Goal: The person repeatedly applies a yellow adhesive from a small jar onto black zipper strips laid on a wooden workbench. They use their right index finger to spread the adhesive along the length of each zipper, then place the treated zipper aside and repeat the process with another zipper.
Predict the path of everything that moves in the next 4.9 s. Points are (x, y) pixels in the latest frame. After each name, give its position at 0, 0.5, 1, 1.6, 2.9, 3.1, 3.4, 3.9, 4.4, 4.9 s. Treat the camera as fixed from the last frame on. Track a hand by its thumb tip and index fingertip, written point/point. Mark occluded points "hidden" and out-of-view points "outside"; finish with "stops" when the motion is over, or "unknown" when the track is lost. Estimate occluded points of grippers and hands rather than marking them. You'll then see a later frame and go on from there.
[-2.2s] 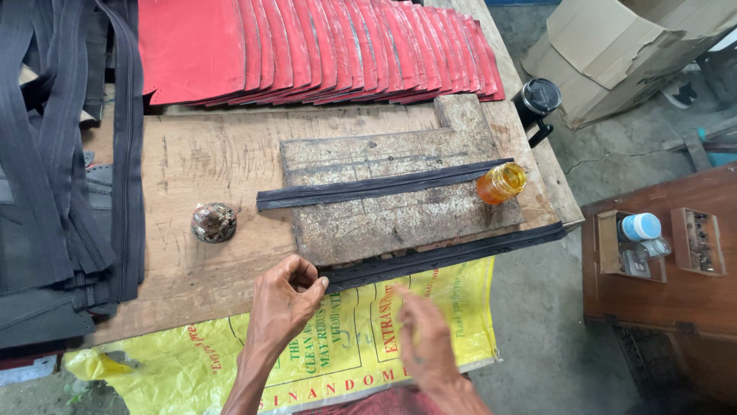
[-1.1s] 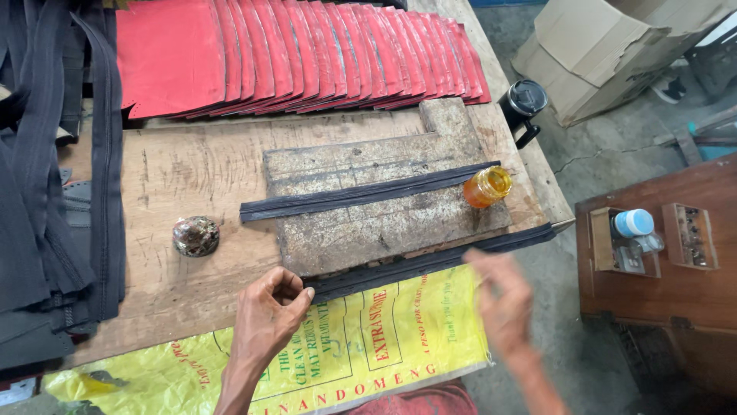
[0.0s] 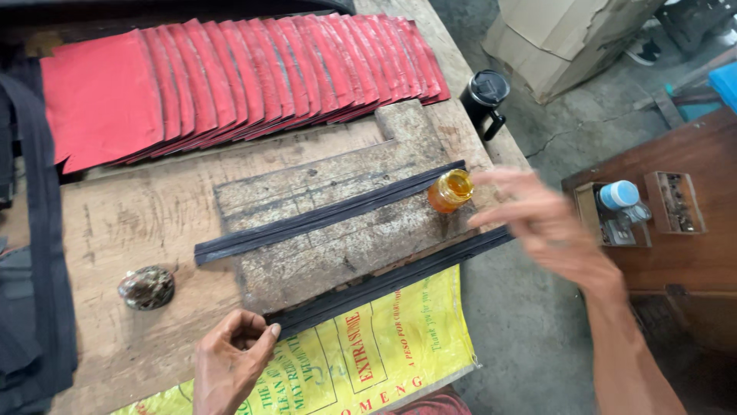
right hand: (511, 219)/(483, 221) (519, 283)/(530, 241) (517, 282)/(525, 234) (513, 291)/(498, 248) (484, 299)/(456, 264) (478, 298)/(450, 270) (509, 212)/(485, 194) (490, 199)/(465, 194) (506, 256)/(505, 235) (450, 312)/(463, 262)

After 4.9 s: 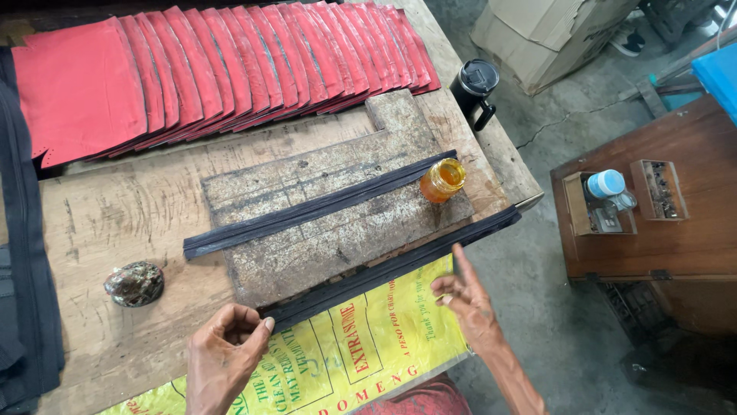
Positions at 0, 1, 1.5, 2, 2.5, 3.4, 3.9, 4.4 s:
right hand: (442, 300)/(454, 251) (423, 315)/(419, 266) (428, 314)/(409, 275) (464, 293)/(443, 258) (484, 198)/(452, 179) (431, 287)/(421, 274) (389, 335)/(398, 278) (409, 327)/(410, 272)

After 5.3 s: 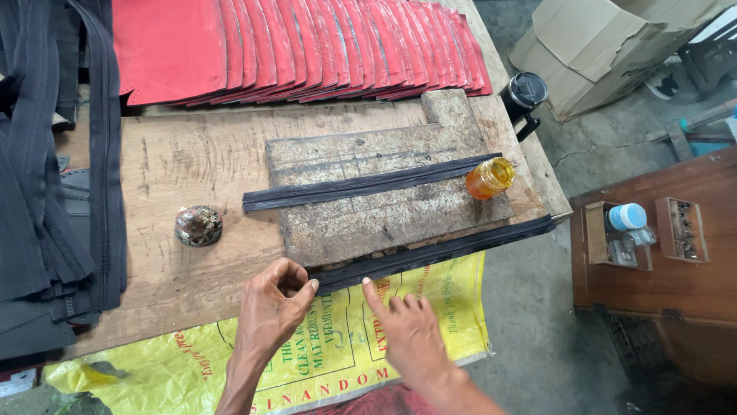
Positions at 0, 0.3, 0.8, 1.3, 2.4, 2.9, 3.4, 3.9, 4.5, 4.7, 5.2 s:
right hand: (395, 322)/(370, 283) (526, 204)/(507, 188) (529, 189)/(504, 182) (396, 336)/(408, 277) (369, 330)/(395, 275) (352, 348)/(357, 287) (367, 353)/(342, 290) (380, 349)/(360, 280) (416, 331)/(386, 277) (450, 318)/(439, 258) (466, 311)/(468, 255)

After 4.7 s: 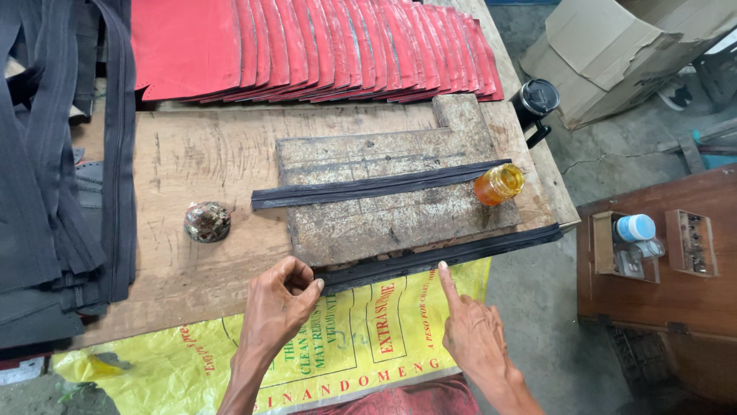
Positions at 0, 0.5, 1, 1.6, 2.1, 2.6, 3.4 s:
black zipper strip: (441, 256) (440, 257) (440, 256) (441, 256) (448, 257) (395, 147) (378, 157)
left hand: (318, 283)/(310, 285) (317, 284)/(309, 287) (317, 285)/(309, 288) (317, 283)/(308, 288) (315, 288)/(307, 291) (238, 162)/(224, 160) (236, 166)/(229, 163)
right hand: (455, 321)/(446, 261) (472, 315)/(475, 259) (506, 287)/(512, 250) (569, 249)/(577, 222) (580, 239)/(604, 211) (546, 131)/(568, 99) (503, 143)/(512, 126)

